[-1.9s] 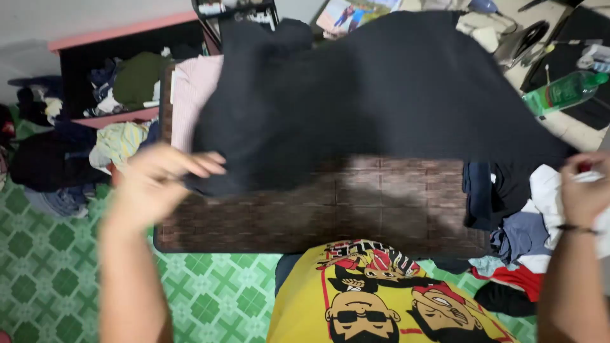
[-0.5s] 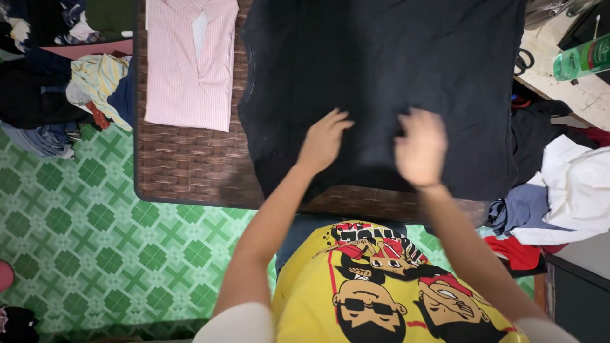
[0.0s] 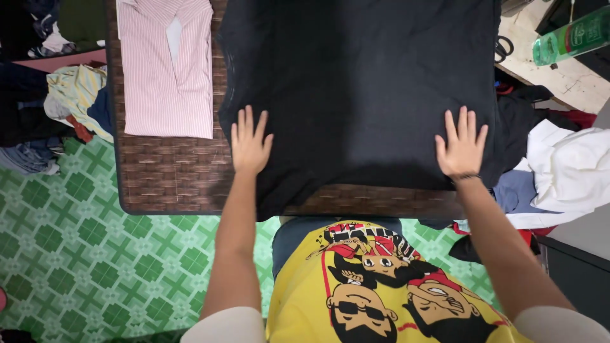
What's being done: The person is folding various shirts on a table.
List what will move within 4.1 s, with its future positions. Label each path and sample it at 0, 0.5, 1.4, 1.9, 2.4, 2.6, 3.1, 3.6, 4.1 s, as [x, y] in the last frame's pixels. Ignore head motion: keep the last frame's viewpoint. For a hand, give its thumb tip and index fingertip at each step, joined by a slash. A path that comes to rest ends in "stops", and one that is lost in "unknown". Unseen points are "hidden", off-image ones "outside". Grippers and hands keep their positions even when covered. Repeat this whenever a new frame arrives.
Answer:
black Hard Rock Cancun T-shirt: [360, 86] [357, 91] [371, 57] [371, 56] [370, 71] [372, 74] [378, 85] [380, 80] [374, 80]
left hand: [271, 134]/[265, 110] [263, 214]/[267, 194] [247, 93]/[242, 100] [232, 101]/[228, 104] [259, 88]/[248, 75] [271, 66]/[252, 54] [270, 97]/[268, 90] [289, 101]/[294, 88] [297, 20]/outside
right hand: [434, 137]/[446, 111] [467, 186]/[464, 170] [507, 78]/[516, 69] [505, 101]/[518, 85] [414, 94]/[416, 80] [336, 85]/[334, 74] [326, 102]/[323, 95] [358, 105]/[351, 88] [461, 51]/[485, 28]

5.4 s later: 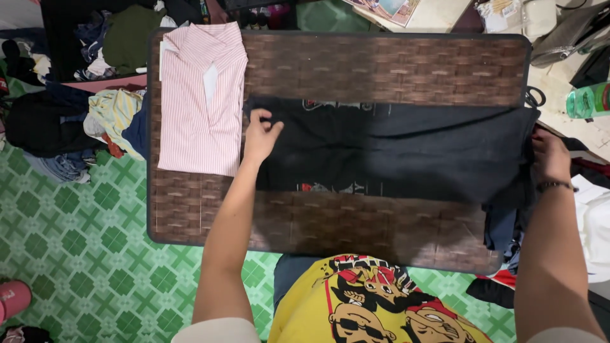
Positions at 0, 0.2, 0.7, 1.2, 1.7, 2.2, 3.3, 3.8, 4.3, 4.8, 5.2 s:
black Hard Rock Cancun T-shirt: [391, 151] [385, 157] [384, 147] [335, 155] [309, 151] [312, 155] [298, 167] [244, 81] [220, 86] [205, 85] [199, 97]
left hand: [280, 126]/[267, 117] [273, 139]/[261, 129] [285, 151]/[276, 127] [274, 142]/[276, 133] [287, 135]/[285, 124] [265, 142]/[255, 123] [300, 127]/[307, 130] [215, 62]/[237, 67] [208, 91]/[205, 88] [202, 108]/[193, 104] [235, 121]/[220, 96]
right hand: [538, 134]/[530, 132] [509, 147]/[523, 146] [505, 154]/[518, 159] [391, 139]/[405, 116] [325, 149]/[337, 122] [360, 148]/[378, 126] [308, 220]/[275, 204] [302, 114]/[294, 94] [266, 128]/[269, 103] [266, 131]/[270, 98] [292, 160]/[305, 128]

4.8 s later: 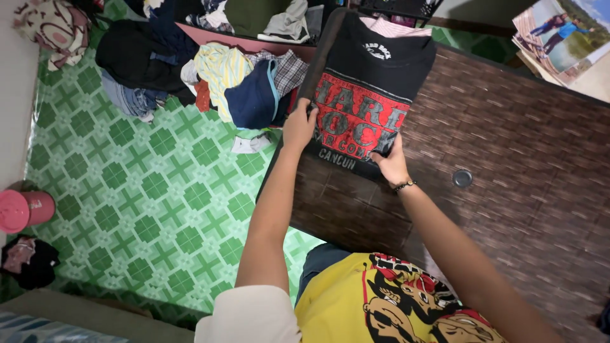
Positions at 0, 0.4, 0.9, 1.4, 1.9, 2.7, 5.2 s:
left hand: [317, 109]/[309, 102] [348, 134]/[346, 106] [425, 200]/[438, 171] [472, 243]/[501, 220] [480, 244]/[513, 226] outside [447, 2]/[420, 25]
right hand: [370, 153]/[388, 123] [383, 189]/[408, 163] [473, 250]/[494, 238] [571, 302]/[587, 300] [533, 278]/[548, 283] outside outside

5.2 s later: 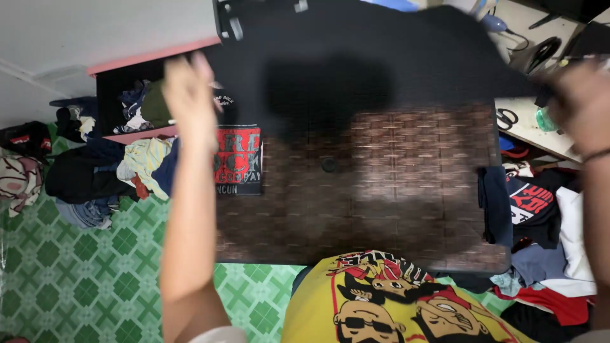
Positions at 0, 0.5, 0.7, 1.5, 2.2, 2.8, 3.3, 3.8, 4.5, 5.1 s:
black T-shirt with white alo logo: [367, 59] [371, 147] [375, 166] [376, 178] [383, 198] [386, 113] [374, 100] [373, 148] [372, 165] [371, 157]
left hand: [204, 64]/[202, 80] [278, 185]/[271, 180] [279, 207]/[272, 195] [313, 187]/[298, 166] [296, 145]/[286, 143] [260, 50]/[252, 42] [256, 107]/[251, 95] [275, 200]/[272, 185] [303, 159]/[298, 154] [299, 180]/[299, 177]
right hand: [537, 121]/[529, 108] [475, 224]/[466, 207] [474, 249]/[466, 228] [430, 172]/[444, 151] [467, 157]/[484, 158] [536, 65]/[544, 65] [511, 108]/[514, 106] [479, 184]/[480, 180] [343, 172]/[347, 158] [349, 194]/[338, 185]

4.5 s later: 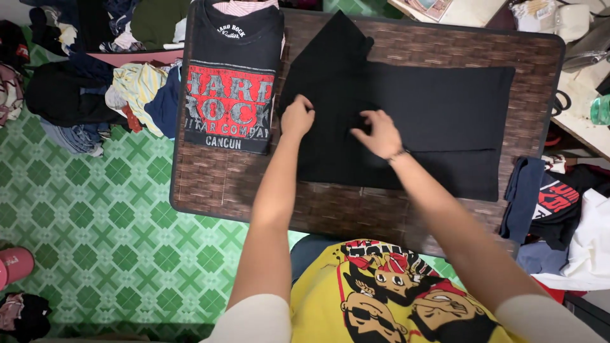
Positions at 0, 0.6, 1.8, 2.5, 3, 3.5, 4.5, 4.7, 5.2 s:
black T-shirt with white alo logo: [391, 126] [391, 116] [392, 125] [390, 149] [382, 152] [372, 150] [340, 132] [340, 132] [349, 131]
left hand: [312, 109]/[307, 102] [305, 133]/[305, 131] [314, 53]/[305, 37] [297, 136]/[292, 121] [299, 144]/[306, 123] [290, 126]/[297, 122] [308, 123]/[298, 104] [351, 137]/[350, 111] [342, 143]/[337, 113]
right hand: [358, 131]/[365, 115] [361, 156]/[350, 146] [473, 84]/[481, 68] [493, 157]/[492, 151] [482, 153]/[495, 158] [443, 149]/[453, 131] [362, 136]/[380, 111] [359, 138]/[370, 112] [376, 139]/[403, 118]

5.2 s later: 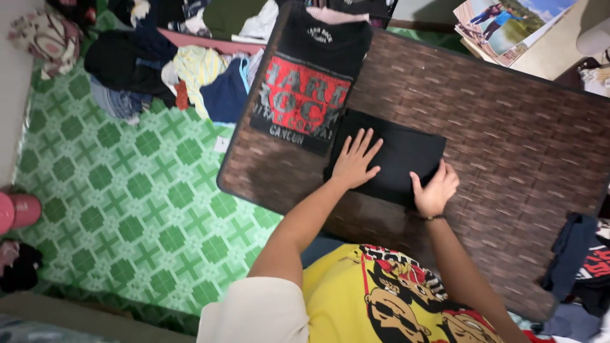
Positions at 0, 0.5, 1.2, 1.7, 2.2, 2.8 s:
black T-shirt with white alo logo: [389, 160] [360, 162] [395, 118] [361, 97] stops
left hand: [378, 170]/[382, 140] [363, 169]/[352, 156] [358, 84]/[390, 80] [323, 102]/[317, 97] [327, 105]/[317, 93] [322, 127]/[304, 100]
right hand: [412, 175]/[444, 160] [393, 182]/[402, 177] [417, 168]/[444, 156] [369, 141]/[372, 136] [375, 143]/[391, 123] [374, 151]/[396, 131]

